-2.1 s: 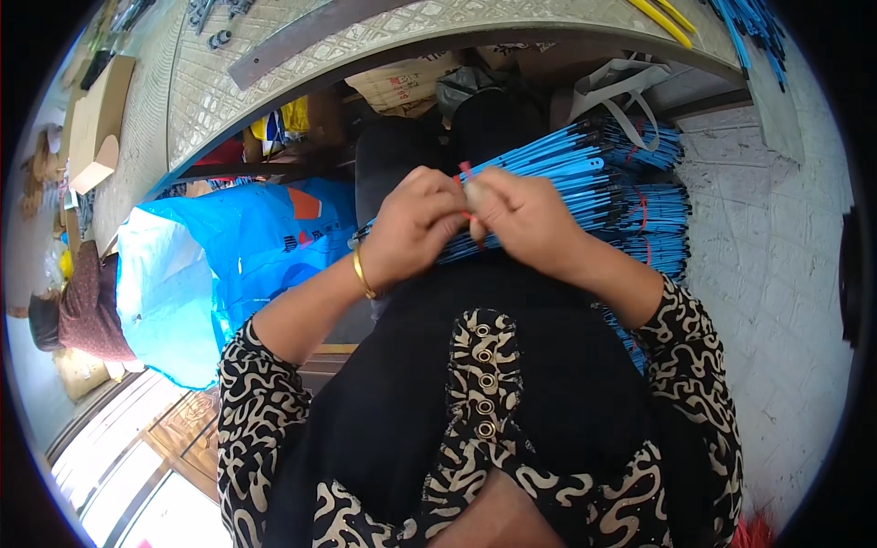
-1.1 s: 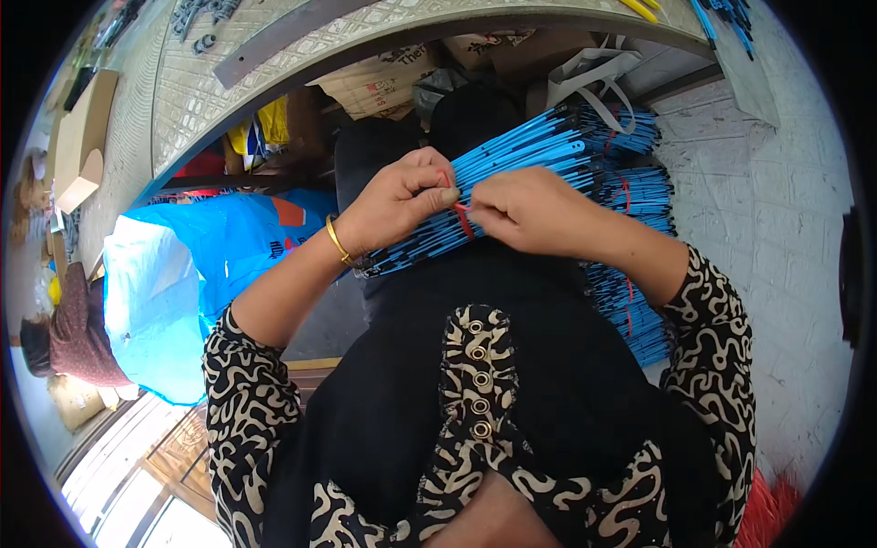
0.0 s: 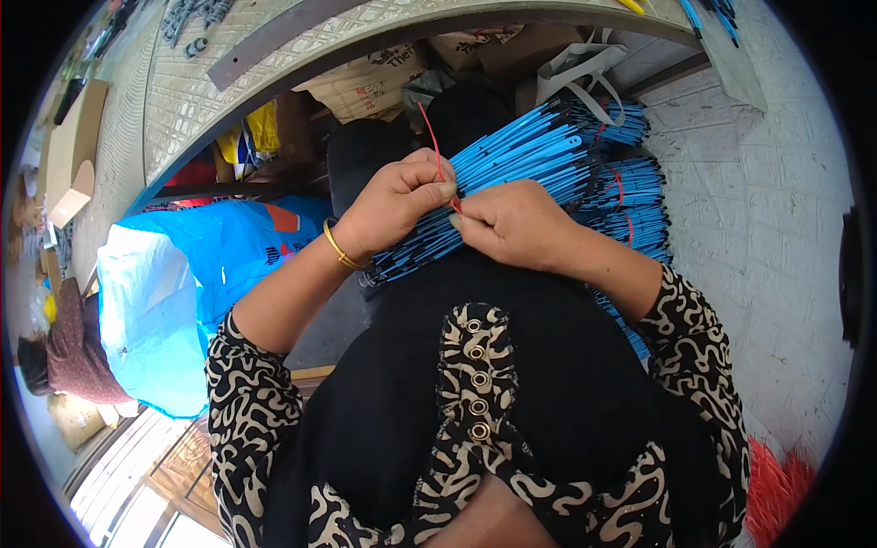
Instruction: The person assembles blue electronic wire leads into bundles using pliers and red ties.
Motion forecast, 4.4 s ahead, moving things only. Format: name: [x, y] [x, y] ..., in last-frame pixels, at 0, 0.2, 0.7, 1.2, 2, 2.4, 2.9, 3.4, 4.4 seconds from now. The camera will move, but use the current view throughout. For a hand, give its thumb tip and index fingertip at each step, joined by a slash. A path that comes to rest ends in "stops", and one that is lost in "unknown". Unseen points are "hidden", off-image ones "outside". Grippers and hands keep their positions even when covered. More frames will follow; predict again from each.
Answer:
large bundle of blue rods: [480, 185] [476, 188] [480, 178] [469, 176] [466, 197] [455, 173] [474, 185] [467, 173] [645, 151]
red tie: [454, 200] [459, 199] [447, 190] [451, 206] [447, 220] [437, 210] [436, 201] [434, 191] [637, 147]
left hand: [454, 192]/[451, 201] [458, 179]/[449, 178] [476, 200]/[474, 199] [463, 205]/[462, 201] [458, 200]/[471, 199] [448, 200]/[452, 197] [440, 260]/[437, 232] [434, 230]/[446, 186] [688, 139]/[690, 103]
right hand: [464, 227]/[481, 228] [482, 237]/[496, 234] [496, 232]/[511, 232] [497, 198]/[504, 196] [495, 174]/[489, 164] [479, 171]/[471, 161] [474, 210]/[468, 200] [507, 217]/[510, 198] [700, 153]/[679, 142]

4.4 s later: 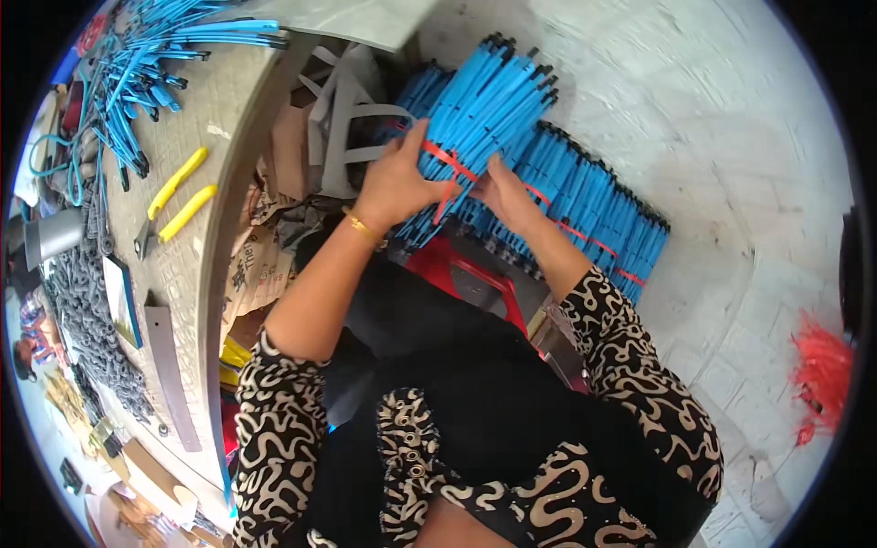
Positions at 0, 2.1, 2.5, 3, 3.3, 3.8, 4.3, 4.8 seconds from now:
large bundle of blue rods: [466, 137] [434, 139] [421, 131] [421, 131] [421, 131] hidden hidden hidden
red tie: [449, 162] [432, 142] [432, 142] hidden hidden hidden hidden hidden
small bunch of blue black-tipped rods: hidden hidden hidden hidden [47, 302] [175, 545] outside [184, 523]
left hand: [449, 191]/[415, 122] [304, 295]/[298, 278] [343, 423]/[332, 411] [294, 459]/[286, 453] [278, 482]/[271, 475] outside/[169, 547] outside [183, 544]/[182, 539]
right hand: [487, 160]/[462, 158] [430, 127]/[441, 101] [401, 340]/[396, 319] [81, 337]/[80, 307] [56, 320]/[53, 287] [197, 533]/[179, 538] [231, 530]/[208, 545] [231, 481]/[221, 491]

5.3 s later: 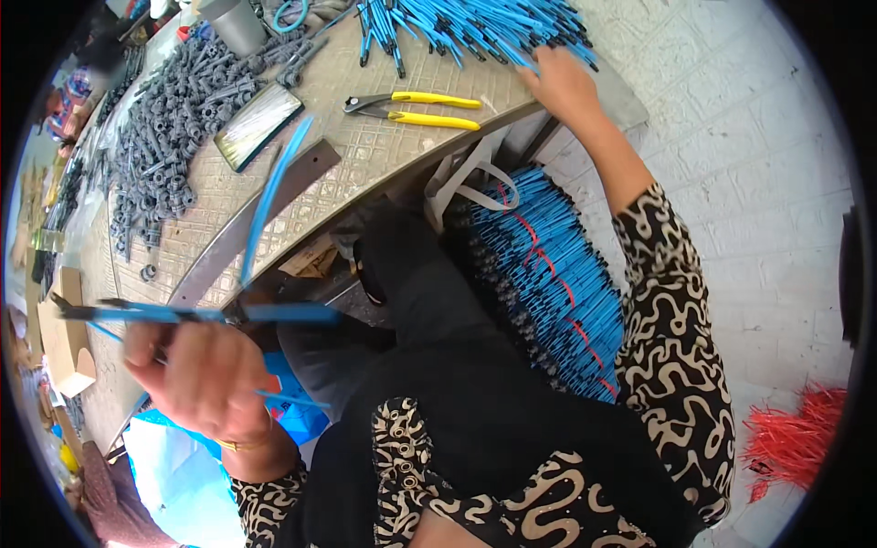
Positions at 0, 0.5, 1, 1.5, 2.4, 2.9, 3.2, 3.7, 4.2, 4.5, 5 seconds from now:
small bunch of blue black-tipped rods: [206, 314] [185, 326] [196, 280] [167, 414] [154, 319] [138, 346] [155, 408] [152, 354] [167, 352] [156, 317] [149, 420]
left hand: [131, 340]/[141, 347] [160, 306]/[171, 253] [160, 244]/[160, 234] [157, 435]/[167, 415] [121, 292]/[120, 286] [110, 348]/[105, 328] [165, 436]/[173, 409] [119, 327]/[121, 293] [122, 326]/[124, 320] [109, 311]/[109, 302] [160, 451]/[161, 429]
right hand: [522, 67]/[529, 56] [467, 95]/[464, 68] [420, 206]/[389, 178] [388, 54]/[406, 52] [334, 329]/[323, 319] [332, 101]/[337, 101] [358, 28]/[378, 25] [328, 108]/[331, 113] [320, 321]/[291, 332] [316, 305]/[286, 286] [371, 32]/[387, 34]

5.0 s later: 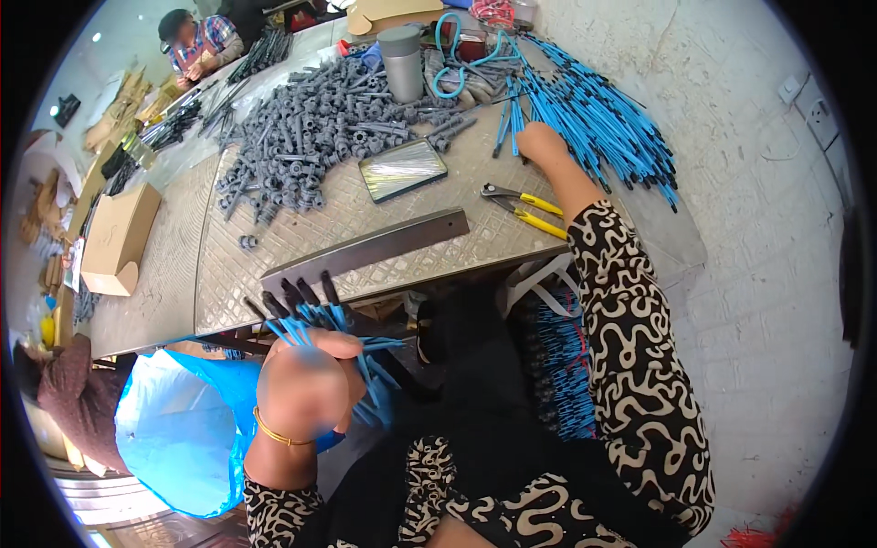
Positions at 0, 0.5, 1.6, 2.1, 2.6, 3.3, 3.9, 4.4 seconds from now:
small bunch of blue black-tipped rods: [329, 342] [315, 334] [312, 283] [276, 357] [290, 305] [303, 291] [352, 317] [329, 325]
left hand: [317, 370]/[342, 352] [322, 332]/[342, 293] [299, 268]/[290, 250] [246, 379]/[265, 348] [299, 290]/[309, 260] [293, 255]/[288, 252] [333, 337]/[343, 314] [339, 339]/[355, 304]
right hand: [519, 132]/[528, 137] [513, 147]/[522, 139] [475, 298]/[472, 282] [486, 140]/[494, 139] [520, 204]/[518, 205] [444, 320]/[443, 307] [583, 134]/[592, 134] [598, 125]/[600, 134]

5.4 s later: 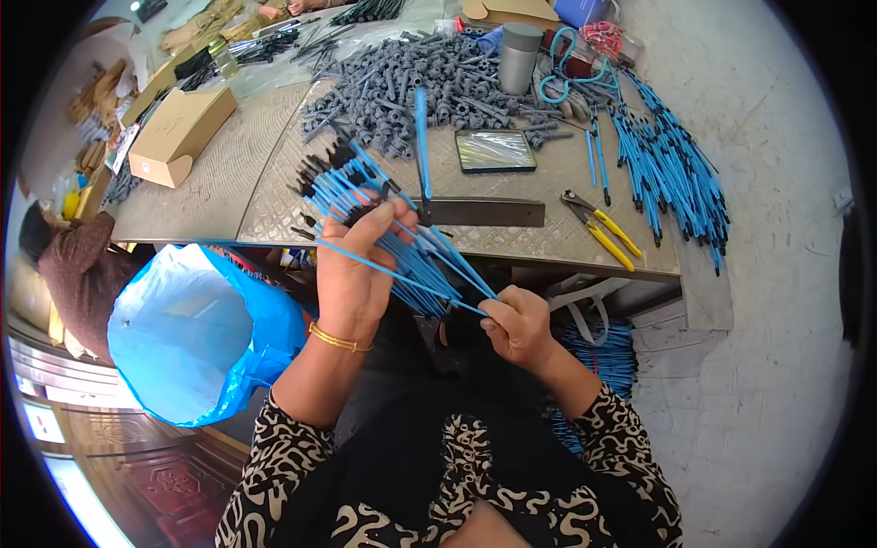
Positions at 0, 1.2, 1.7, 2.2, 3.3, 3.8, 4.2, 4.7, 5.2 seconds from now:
small bunch of blue black-tipped rods: [384, 233] [317, 361] [303, 392] [391, 242] [410, 221] [386, 246] [381, 336] [389, 347] [369, 278]
thin metal wire: hidden hidden hidden hidden [465, 144] [471, 199] [476, 261] hidden hidden
left hand: [378, 200]/[371, 192] [241, 341]/[266, 372] [345, 384]/[374, 386] [399, 269]/[416, 251] [425, 226]/[433, 210] [410, 249]/[417, 235] [417, 325]/[425, 315] [424, 326]/[428, 326] [395, 264]/[404, 249]
right hand: [485, 317]/[484, 307] [420, 392]/[386, 296] [430, 400]/[386, 341] [464, 175]/[421, 183] [473, 155]/[467, 149] [440, 236]/[428, 222] [472, 304]/[477, 279] [439, 338]/[442, 308] [438, 240]/[425, 222]

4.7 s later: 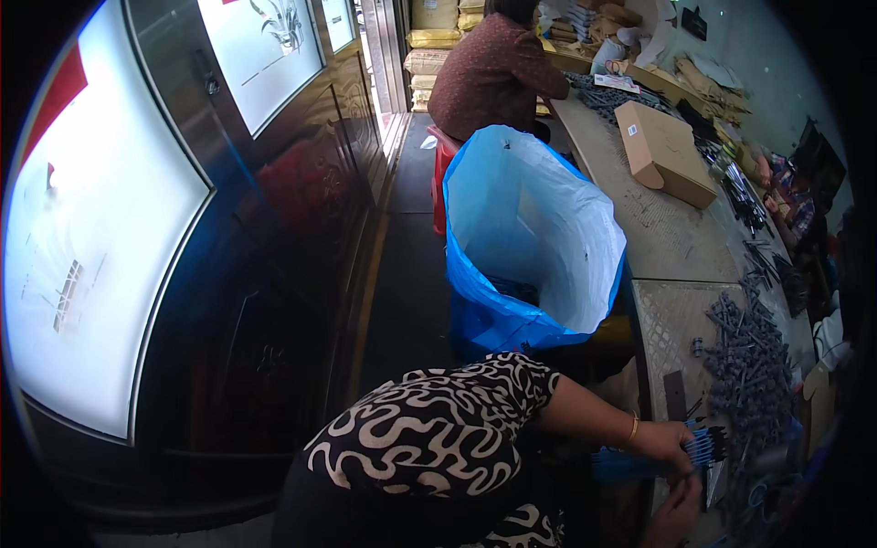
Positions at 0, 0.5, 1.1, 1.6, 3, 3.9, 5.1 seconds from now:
small bunch of blue black-tipped rods: [665, 452] [687, 420] [707, 441] [708, 444] [708, 450] [702, 455] [712, 444]
left hand: [689, 470]/[685, 472] [701, 436]/[704, 436] [709, 451]/[714, 452] [708, 455]/[712, 456] [703, 464]/[709, 465] [698, 465]/[700, 468] [712, 451]/[712, 456]
right hand: [683, 481]/[693, 475] [720, 456]/[727, 445] [736, 464]/[744, 452] [735, 465]/[742, 456] [734, 464]/[736, 464] [731, 454]/[734, 457] [748, 458]/[747, 461]

